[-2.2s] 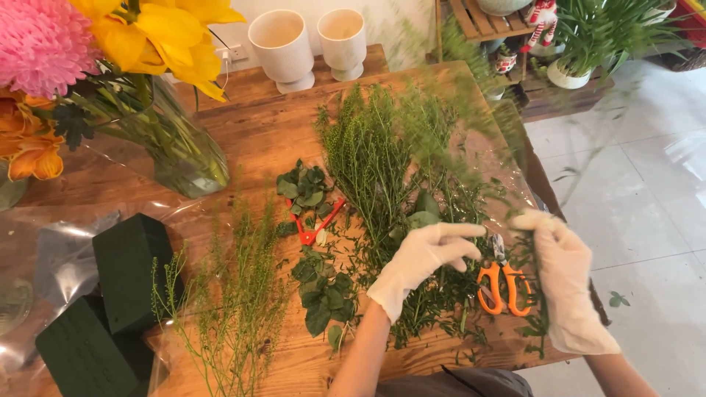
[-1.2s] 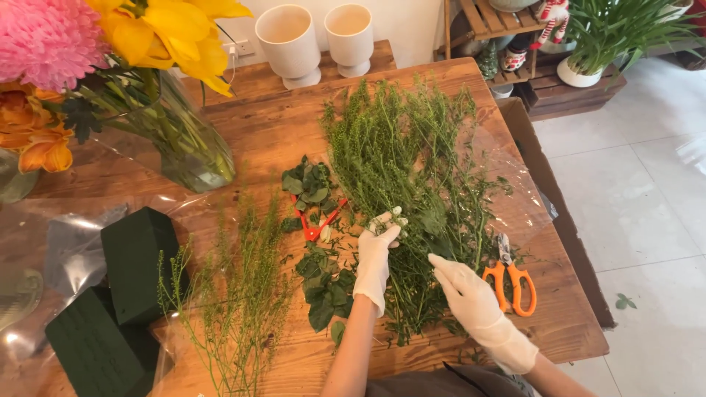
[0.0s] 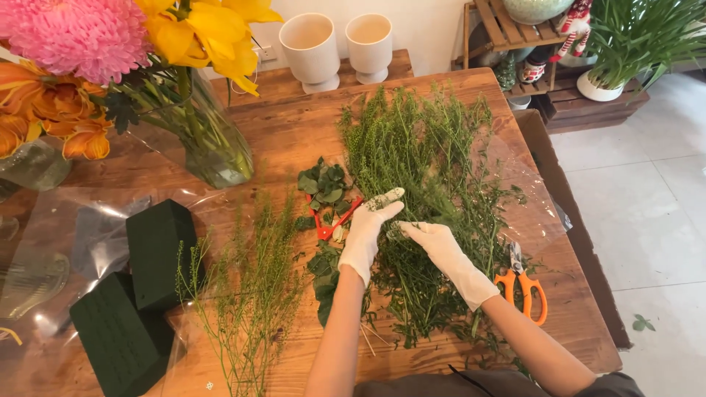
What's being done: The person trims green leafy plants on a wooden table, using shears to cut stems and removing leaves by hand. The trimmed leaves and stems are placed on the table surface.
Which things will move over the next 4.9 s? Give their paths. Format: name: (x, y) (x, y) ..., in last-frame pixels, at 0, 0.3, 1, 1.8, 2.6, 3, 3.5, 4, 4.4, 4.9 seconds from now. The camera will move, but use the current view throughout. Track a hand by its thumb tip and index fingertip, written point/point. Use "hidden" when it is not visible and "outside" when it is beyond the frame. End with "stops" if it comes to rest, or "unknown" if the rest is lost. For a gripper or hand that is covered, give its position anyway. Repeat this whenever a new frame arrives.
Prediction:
long branching green leafy stem: (406, 224) (408, 222) (406, 225) (430, 228) (414, 232) (412, 222) (413, 230) (421, 219) stops
left hand: (410, 204)/(378, 202) (424, 207)/(405, 204) (396, 196)/(383, 203) (419, 218)/(417, 212) (379, 220)/(374, 215) (391, 214)/(389, 202) (401, 210)/(395, 217) (411, 213)/(409, 214) (421, 204)/(416, 190) (435, 200)/(423, 206)
right hand: (413, 233)/(411, 230) (410, 226)/(407, 225) (424, 240)/(415, 245) (441, 238)/(429, 240) (422, 238)/(414, 255) (426, 230)/(421, 235) (434, 256)/(435, 260) (427, 228)/(426, 218) (435, 228)/(438, 218) (418, 219)/(424, 212)

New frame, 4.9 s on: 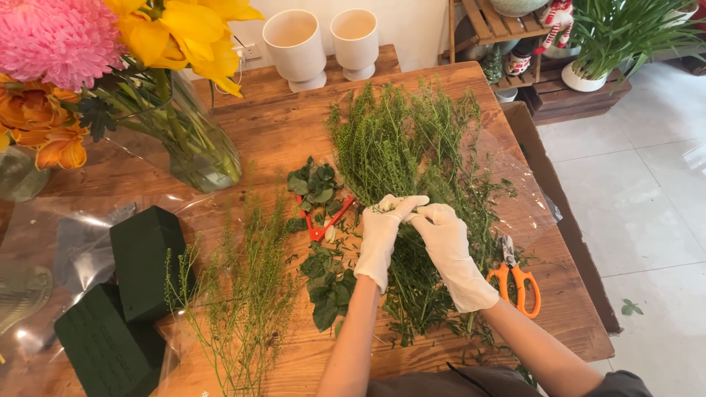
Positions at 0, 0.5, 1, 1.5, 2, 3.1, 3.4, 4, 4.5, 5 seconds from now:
long branching green leafy stem: (413, 216) (410, 225) (398, 204) (394, 213) (440, 206) (426, 177) (425, 185) (436, 186) (442, 183) (434, 180)
left hand: (424, 199)/(413, 204) (411, 199)/(405, 205) (403, 188)/(399, 188) (395, 183)/(390, 186) (403, 115)/(401, 123) (406, 169)/(419, 185) (417, 176)/(406, 191) (460, 195)/(445, 207) (398, 181)/(394, 160) (396, 183)/(391, 167)
right hand: (408, 218)/(414, 211) (418, 242)/(420, 236) (395, 221)/(395, 207) (399, 223)/(400, 222) (494, 245)/(476, 249) (440, 204)/(426, 201) (441, 209)/(426, 219) (461, 210)/(448, 219) (464, 207)/(453, 235) (453, 209)/(453, 238)

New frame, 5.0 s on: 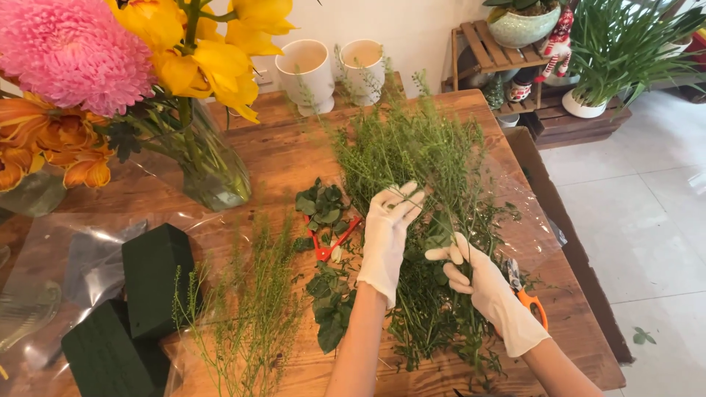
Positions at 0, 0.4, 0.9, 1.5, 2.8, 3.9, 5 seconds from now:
long branching green leafy stem: (439, 204) (428, 221) (440, 211) (468, 208) (507, 218) (498, 228) (453, 209)
left hand: (403, 206)/(398, 190) (417, 212)/(432, 214) (403, 211)/(405, 219) (413, 193)/(419, 211) (467, 217)/(438, 188) (382, 164)/(390, 171) (453, 211)/(451, 220)
right hand: (458, 232)/(458, 261) (446, 243)/(458, 267) (460, 231)/(464, 261) (495, 246)/(486, 278) (533, 256)/(503, 280) (513, 263)/(507, 295) (483, 236)/(448, 244)

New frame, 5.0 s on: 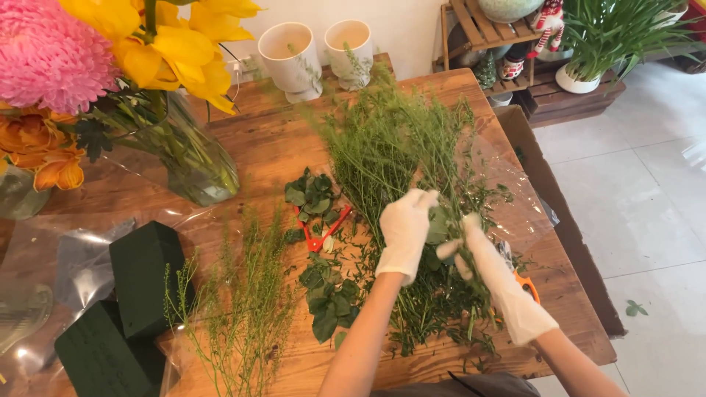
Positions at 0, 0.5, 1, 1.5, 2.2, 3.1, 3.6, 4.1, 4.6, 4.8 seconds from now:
long branching green leafy stem: (441, 193) (432, 219) (425, 204) (437, 187) (442, 173) (437, 179) (445, 180) (437, 177) (455, 177) (469, 183)
left hand: (440, 195)/(439, 204) (437, 221)/(431, 223) (445, 222)/(431, 213) (441, 214)/(436, 213) (434, 208)/(438, 195) (437, 189)/(439, 203) (428, 207)/(431, 208) (452, 211)/(448, 199) (452, 214)/(449, 217) (419, 209)/(424, 204)
right hand: (472, 219)/(437, 229) (451, 256)/(434, 273) (446, 246)/(440, 261) (452, 225)/(447, 233) (459, 233)/(448, 233) (449, 236)/(449, 234) (446, 220)/(447, 224) (448, 235)/(446, 234) (459, 223)/(456, 223) (475, 225)/(462, 227)

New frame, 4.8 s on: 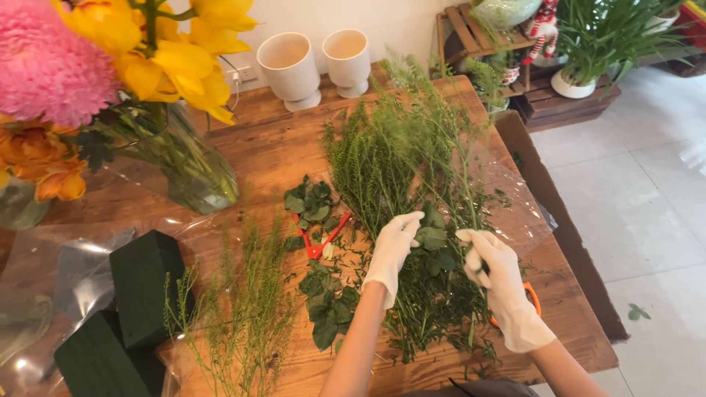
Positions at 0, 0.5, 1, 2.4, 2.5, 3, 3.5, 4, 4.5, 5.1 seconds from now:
long branching green leafy stem: (466, 193) (459, 198) (452, 211) (445, 202) (444, 202) (444, 201) (445, 208) (449, 231) (442, 244) (426, 238)
left hand: (417, 219)/(422, 213) (440, 206)/(450, 231) (457, 213)/(470, 221) (446, 210)/(447, 219) (441, 211)/(441, 221) (449, 229)/(453, 228) (452, 250)/(447, 272) (445, 238)/(447, 216) (427, 238)/(435, 232) (426, 230)/(424, 231)
right hand: (473, 234)/(460, 237) (477, 243)/(459, 246) (463, 240)/(454, 255) (453, 249)/(434, 252) (457, 249)/(438, 256) (451, 247)/(446, 268) (461, 270)/(449, 283) (490, 305)/(474, 317) (480, 312)/(479, 289) (433, 248)/(431, 246)

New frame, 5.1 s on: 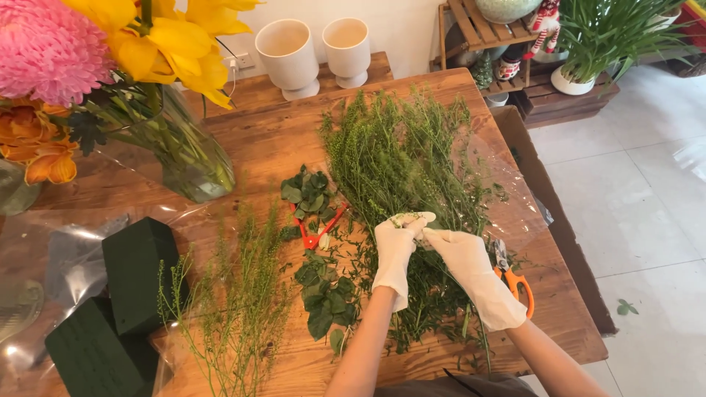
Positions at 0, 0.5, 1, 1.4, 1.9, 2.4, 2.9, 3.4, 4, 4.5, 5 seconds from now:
long branching green leafy stem: (421, 227) (417, 227) (418, 228) (413, 236) (414, 229) (429, 221) (415, 224) (403, 217) (395, 216) (391, 225) (393, 224)
left hand: (422, 220)/(420, 221) (416, 212)/(417, 210) (415, 214)/(416, 213) (405, 233)/(408, 227) (420, 211)/(418, 199) (419, 206)/(419, 192) (384, 165)/(397, 144) (395, 160)/(411, 159) (384, 161)/(396, 154) (349, 154)/(376, 162) (406, 182)/(402, 169)
right hand: (429, 237)/(426, 236) (440, 246)/(437, 237) (426, 251)/(424, 259) (438, 233)/(441, 220) (440, 220)/(443, 215) (445, 231)/(450, 214) (451, 231)/(435, 222) (397, 199)/(399, 198) (389, 191)/(389, 193) (400, 194)/(399, 214) (403, 194)/(406, 203)

